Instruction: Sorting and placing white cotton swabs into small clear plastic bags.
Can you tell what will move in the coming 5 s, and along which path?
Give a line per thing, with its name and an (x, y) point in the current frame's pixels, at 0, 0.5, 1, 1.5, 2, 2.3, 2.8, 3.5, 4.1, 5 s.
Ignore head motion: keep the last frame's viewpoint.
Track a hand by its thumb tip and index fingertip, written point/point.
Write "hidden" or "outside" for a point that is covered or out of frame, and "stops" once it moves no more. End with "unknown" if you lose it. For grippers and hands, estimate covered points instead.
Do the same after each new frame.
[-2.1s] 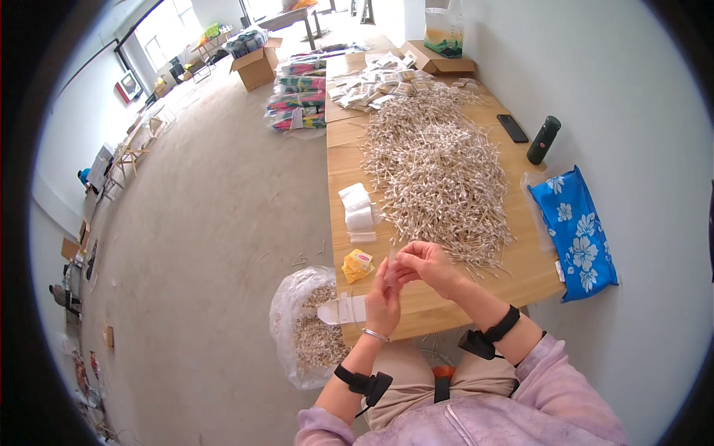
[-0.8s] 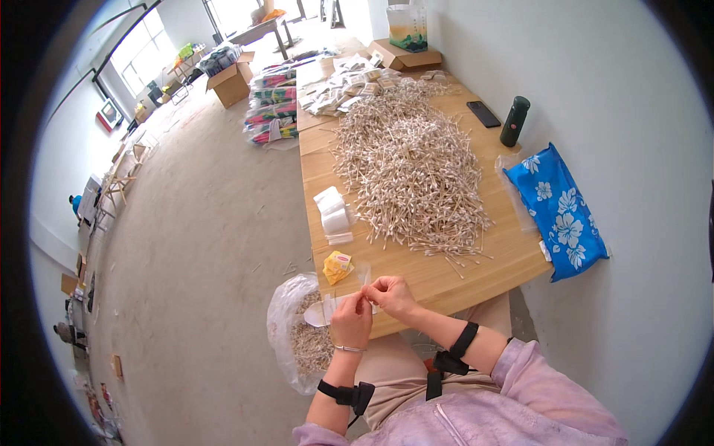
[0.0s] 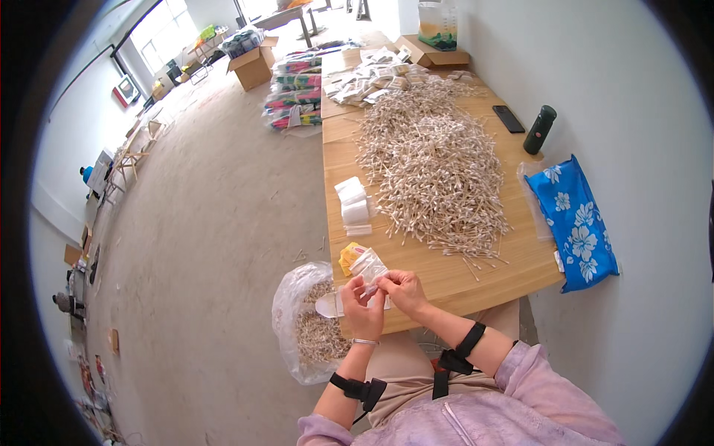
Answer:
small clear plastic bag: (369, 269) (357, 285) (323, 288) (314, 301) (317, 307) (314, 308) (319, 308) (325, 306) stops
left hand: (380, 288)/(362, 277) (351, 284)/(346, 285) (331, 296)/(323, 299) (322, 305)/(321, 308) (327, 313)/(329, 315) (337, 312)/(337, 313) (347, 313)/(349, 320) (351, 307)/(333, 291) (411, 295)/(405, 270) (408, 285)/(406, 281)
right hand: (380, 277)/(377, 283) (362, 291)/(362, 291) (340, 286)/(346, 286) (328, 291)/(329, 290) (331, 299)/(329, 298) (335, 293)/(335, 291) (341, 292)/(341, 293) (463, 274)/(482, 254) (439, 264)/(436, 248) (449, 271)/(448, 268)

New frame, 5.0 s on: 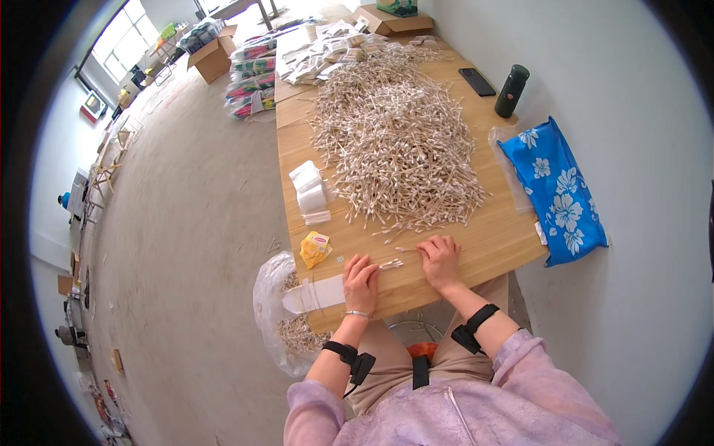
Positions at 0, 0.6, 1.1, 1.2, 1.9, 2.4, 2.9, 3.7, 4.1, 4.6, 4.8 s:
left hand: (376, 271)/(374, 266) (383, 277)/(377, 255) (382, 275)/(376, 258) (382, 276)/(376, 258) (382, 277)/(372, 256) (383, 277)/(375, 259) (377, 275)/(365, 255) (381, 270)/(376, 254) (387, 279)/(377, 258) (385, 277)/(369, 251) (366, 272)/(345, 251)
right hand: (419, 252)/(418, 249) (431, 261)/(430, 254) (399, 253)/(393, 250) (399, 243)/(393, 238) (399, 239)/(398, 234) (395, 249)/(393, 244) (388, 252)/(389, 248) (412, 238)/(409, 236) (417, 244)/(415, 242) (397, 243)/(396, 241) (383, 251)/(381, 249)

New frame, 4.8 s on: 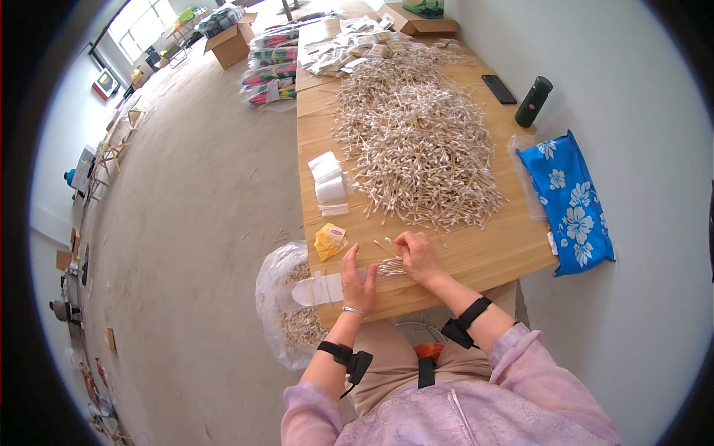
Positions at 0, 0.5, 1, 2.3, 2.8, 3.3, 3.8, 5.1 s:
left hand: (379, 268)/(360, 245) (308, 303)/(305, 310) (364, 286)/(353, 263) (365, 271)/(355, 251) (367, 265)/(359, 248) (365, 262)/(365, 249) (354, 261)/(357, 246) (390, 303)/(379, 280)
right hand: (398, 248)/(397, 246) (419, 284)/(428, 267) (423, 314)/(423, 305) (386, 302)/(391, 262) (409, 266)/(420, 237) (404, 259)/(413, 231) (392, 258)/(393, 235) (383, 299)/(391, 254)

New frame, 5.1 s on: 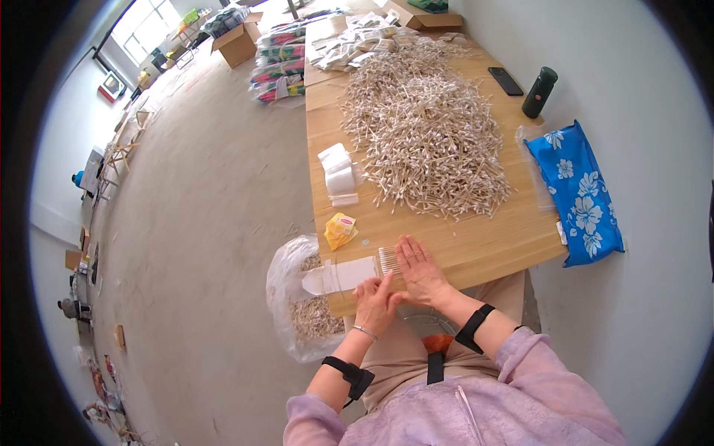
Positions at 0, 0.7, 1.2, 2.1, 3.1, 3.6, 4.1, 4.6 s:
bunch of cotton swabs: (389, 260) (387, 260) (387, 260) (389, 260) (391, 262) (389, 268) (381, 272) (350, 276)
single cotton swab: hidden hidden hidden hidden (385, 249) (385, 235) (381, 230) (381, 230)
left hand: (398, 293)/(387, 270) (406, 295)/(392, 269) (404, 291)/(389, 264) (393, 281)/(387, 256) (390, 275)/(387, 255) (375, 248)/(370, 238) (385, 260)/(374, 244) (357, 273)/(341, 251)
right hand: (391, 290)/(399, 244) (393, 291)/(399, 245) (396, 294)/(399, 246) (395, 286)/(398, 246) (391, 290)/(399, 245) (385, 296)/(397, 248) (380, 291)/(390, 257) (352, 296)/(358, 263)

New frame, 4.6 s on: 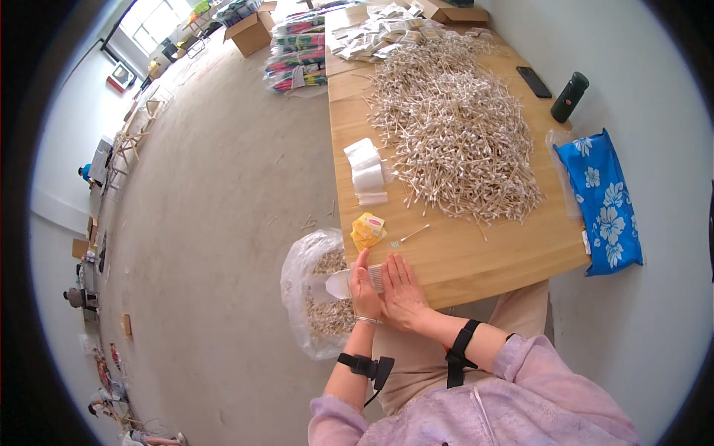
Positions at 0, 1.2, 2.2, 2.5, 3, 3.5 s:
small clear plastic bag: (338, 284) (340, 284) (348, 284) stops
bunch of cotton swabs: (377, 278) (347, 282) (352, 284) stops
yellow label card: hidden hidden (377, 222) (377, 224) (379, 241) (365, 277)
left hand: (385, 275)/(369, 251) (342, 297)/(325, 262) (339, 272)/(347, 280) stops
right hand: (378, 297)/(385, 263) (348, 307)/(358, 267) (357, 281)/(360, 249) (381, 231)/(381, 210) (377, 241)/(380, 240) (368, 273)/(374, 277)

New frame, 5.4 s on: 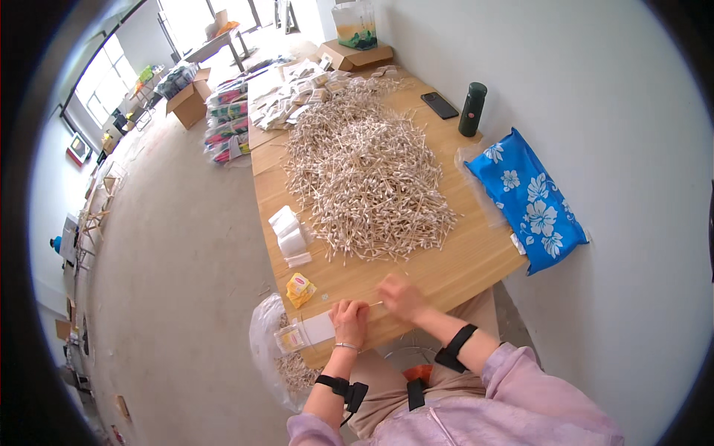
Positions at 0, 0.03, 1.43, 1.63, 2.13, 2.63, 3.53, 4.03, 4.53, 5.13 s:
small bunch of loose cotton swabs: hidden hidden hidden (408, 260) (381, 285) (378, 287) (378, 292) stops
left hand: (365, 309)/(365, 306) (367, 309)/(367, 307) (379, 313)/(378, 310) (378, 313)/(378, 311) (378, 313)/(375, 310) (378, 313)/(374, 310) (378, 313)/(360, 284) (377, 314)/(361, 286) (374, 309)/(360, 289) (293, 356)/(289, 359)
right hand: (383, 292)/(382, 287) (391, 282)/(390, 274) (384, 280)/(384, 273) (402, 266)/(402, 263) (387, 293)/(387, 287) (375, 276)/(379, 268) (393, 290)/(392, 284) (399, 284)/(397, 280) (404, 280)/(403, 278) (414, 279)/(412, 275)

